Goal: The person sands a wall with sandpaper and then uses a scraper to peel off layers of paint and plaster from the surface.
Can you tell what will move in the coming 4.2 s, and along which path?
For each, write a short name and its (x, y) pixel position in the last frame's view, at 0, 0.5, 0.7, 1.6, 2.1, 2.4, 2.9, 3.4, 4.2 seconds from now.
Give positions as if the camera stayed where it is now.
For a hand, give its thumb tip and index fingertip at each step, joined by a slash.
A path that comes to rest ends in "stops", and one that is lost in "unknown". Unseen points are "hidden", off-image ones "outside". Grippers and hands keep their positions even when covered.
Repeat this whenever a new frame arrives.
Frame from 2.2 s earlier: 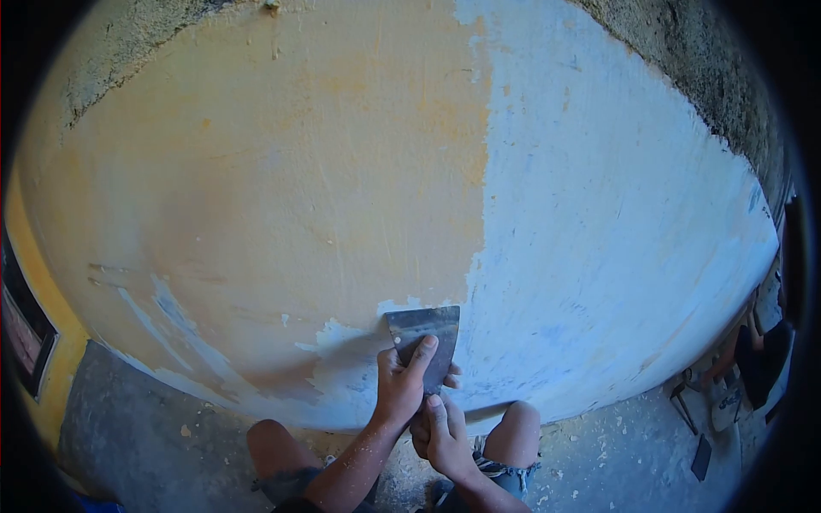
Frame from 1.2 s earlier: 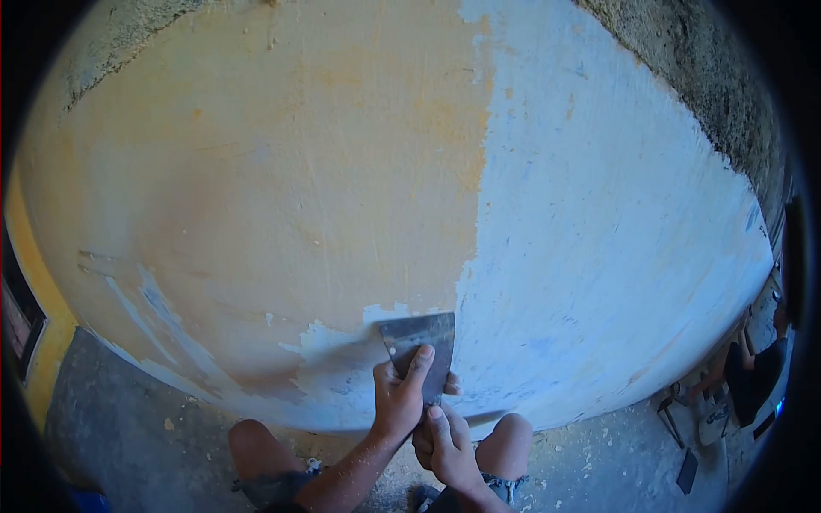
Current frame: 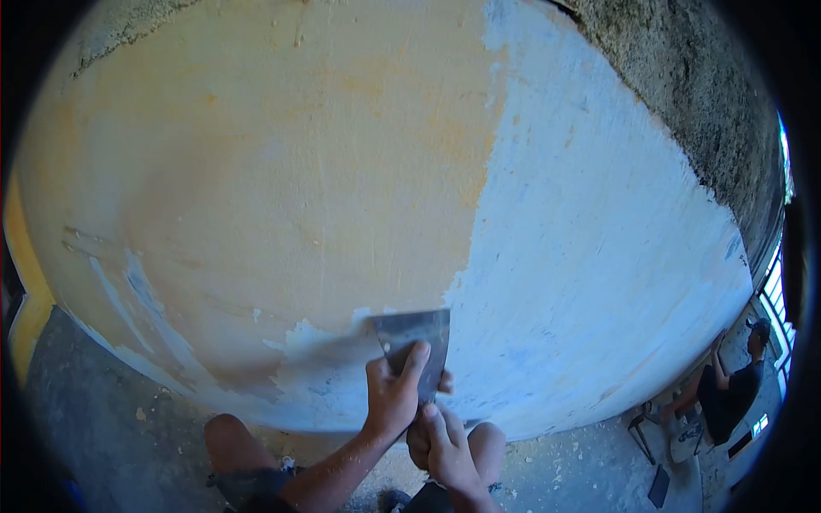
wide metal paint scraper: (431, 367) (448, 323) (447, 346) (448, 334) (464, 267) (468, 243) (476, 256) (451, 407) (378, 372)
left hand: (427, 339)/(440, 353) (445, 293)/(453, 307) (444, 313)/(454, 325) (443, 297)/(454, 312) (457, 224)/(467, 242) (459, 207)/(467, 230) (470, 188)/(485, 214) (448, 375)/(455, 369) (372, 347)/(383, 351)
right hand: (431, 405)/(415, 421) (446, 372)/(429, 392) (450, 389)/(434, 409) (445, 378)/(431, 399) (467, 337)/(439, 364) (474, 305)/(442, 335) (491, 315)/(475, 349) (452, 454)/(435, 452) (370, 395)/(361, 406)

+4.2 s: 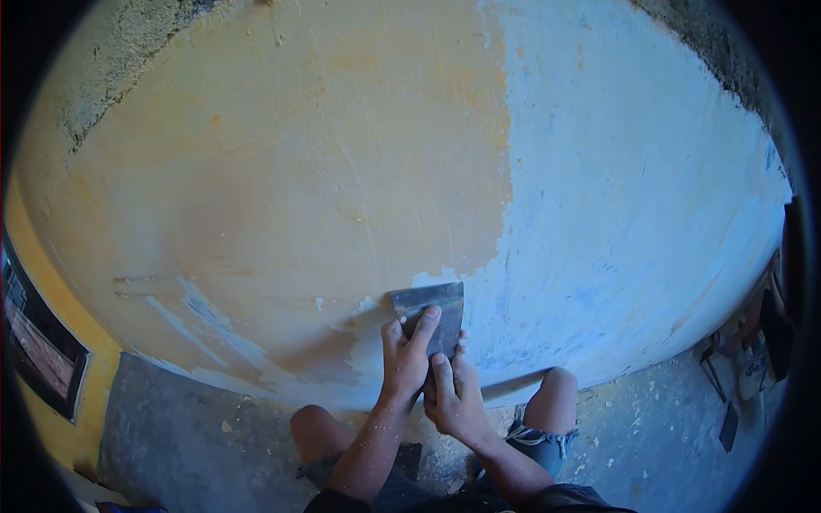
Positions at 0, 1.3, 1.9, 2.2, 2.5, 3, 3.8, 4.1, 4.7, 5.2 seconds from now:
wide metal paint scraper: (444, 333) (470, 313) (473, 325) (470, 330) (467, 324) (462, 329) (453, 311) (452, 309) (449, 322) (447, 309)
left hand: (434, 310)/(446, 312) (461, 296)/(471, 301) (463, 304)/(473, 307) (459, 302)/(467, 304) (456, 302)/(465, 307) (451, 308)/(461, 312) (441, 291)/(453, 296) (439, 295)/(448, 299) (435, 299)/(444, 304) (427, 288)/(439, 294)
right hand: (440, 358)/(432, 371) (466, 341)/(465, 365) (473, 340)/(471, 326) (468, 346)/(465, 343) (465, 349)/(464, 341) (459, 351)/(456, 355) (444, 350)/(451, 332) (441, 342)/(457, 325) (440, 349)/(446, 343) (440, 342)/(441, 335)

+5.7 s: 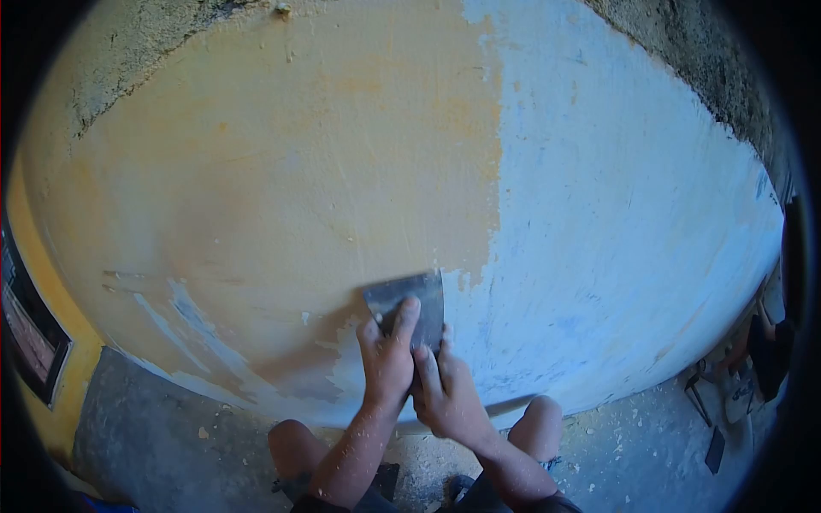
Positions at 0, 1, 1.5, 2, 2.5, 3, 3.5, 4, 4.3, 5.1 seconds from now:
wide metal paint scraper: (427, 326) (443, 326) (444, 309) (456, 338) (449, 320) (453, 336) (457, 328) (464, 327) (466, 339) (466, 337)
left hand: (414, 299)/(424, 304) (433, 297)/(444, 304) (430, 289)/(438, 295) (446, 310)/(454, 316) (440, 303)/(442, 307) (441, 309)/(452, 317) (451, 305)/(455, 310) (457, 302)/(461, 310) (461, 314)/(466, 318) (457, 313)/(466, 320)
right hand: (421, 352)/(418, 356) (436, 354)/(439, 345) (435, 343)/(436, 335) (451, 359)/(442, 376) (441, 349)/(446, 337) (447, 359)/(434, 377) (447, 359)/(440, 358) (459, 349)/(447, 363) (459, 363)/(449, 383) (455, 365)/(454, 354)

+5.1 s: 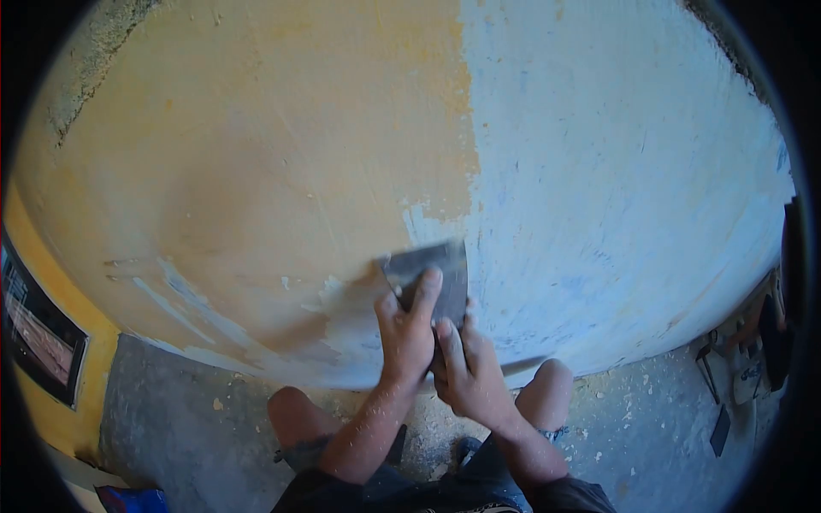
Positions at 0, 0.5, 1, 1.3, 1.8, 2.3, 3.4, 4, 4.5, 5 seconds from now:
wide metal paint scraper: (449, 299) (460, 280) (457, 284) (452, 270) (455, 274) (614, 148) (544, 57) (479, 264) (467, 238) (456, 261)
left hand: (436, 272)/(450, 279) (447, 253)/(461, 256) (442, 245)/(458, 254) (434, 234)/(447, 243) (439, 227)/(459, 240) (310, 261)/(310, 231) (317, 291)/(277, 257) (314, 294)/(280, 259) stops
right hand: (436, 332)/(440, 318) (449, 321)/(447, 317) (454, 314)/(443, 327) (447, 303)/(439, 309) (453, 299)/(442, 322) (646, 180)/(650, 170) (548, 34)/(613, 72) (494, 282)/(495, 285) (474, 251)/(485, 284) (469, 265)/(470, 308)

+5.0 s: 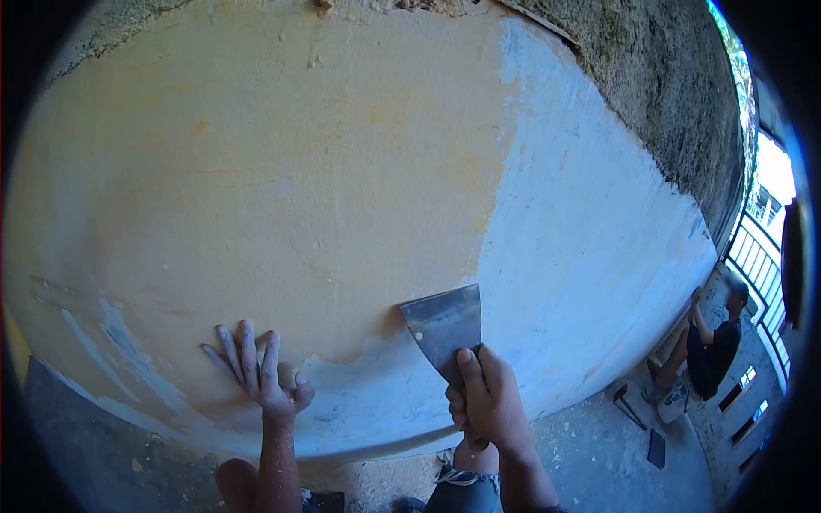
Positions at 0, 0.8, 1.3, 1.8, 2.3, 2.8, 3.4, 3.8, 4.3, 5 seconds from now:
wide metal paint scraper: (453, 344) (448, 344) (457, 324) (453, 318) (465, 293) (462, 311) (606, 291) (525, 297) (506, 302) (498, 295)
right hand: (466, 347)/(464, 379) (458, 339)/(457, 371) (465, 334)/(463, 355) (464, 326)/(466, 352) (476, 299)/(473, 324) (476, 311)/(479, 335) (617, 300)/(593, 285) (537, 301)/(553, 302) (518, 300)/(536, 319) (520, 297)/(533, 317)

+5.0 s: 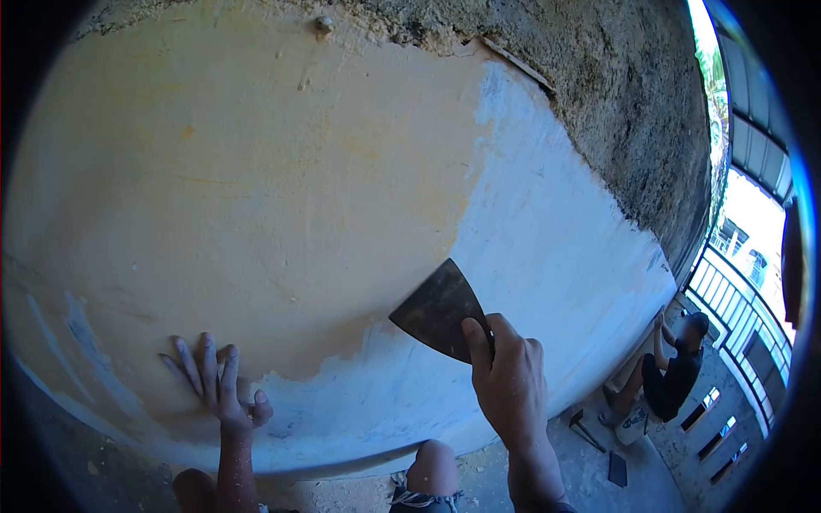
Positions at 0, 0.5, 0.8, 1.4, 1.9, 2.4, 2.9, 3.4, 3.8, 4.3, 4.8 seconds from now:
wide metal paint scraper: (455, 322) (438, 307) (415, 328) (438, 339) (437, 349) (449, 309) (451, 305) (455, 319) (474, 283) (479, 280) (491, 198)
left hand: (259, 389)/(229, 347) (258, 399)/(227, 357) (398, 379)/(396, 360) (428, 291)/(421, 294) (423, 296)/(418, 299) (438, 263)/(428, 267) (435, 251)/(428, 255) (448, 252)/(438, 257) (467, 218)/(456, 229) (472, 214)/(456, 211) (484, 148)/(465, 150)
right hand: (476, 324)/(488, 343) (460, 315)/(473, 338) (432, 344)/(432, 355) (461, 372)/(427, 382) (456, 381)/(428, 398) (471, 346)/(435, 362) (473, 339)/(440, 359) (476, 346)/(444, 364) (500, 320)/(466, 344) (511, 309)/(474, 337) (530, 241)/(488, 268)

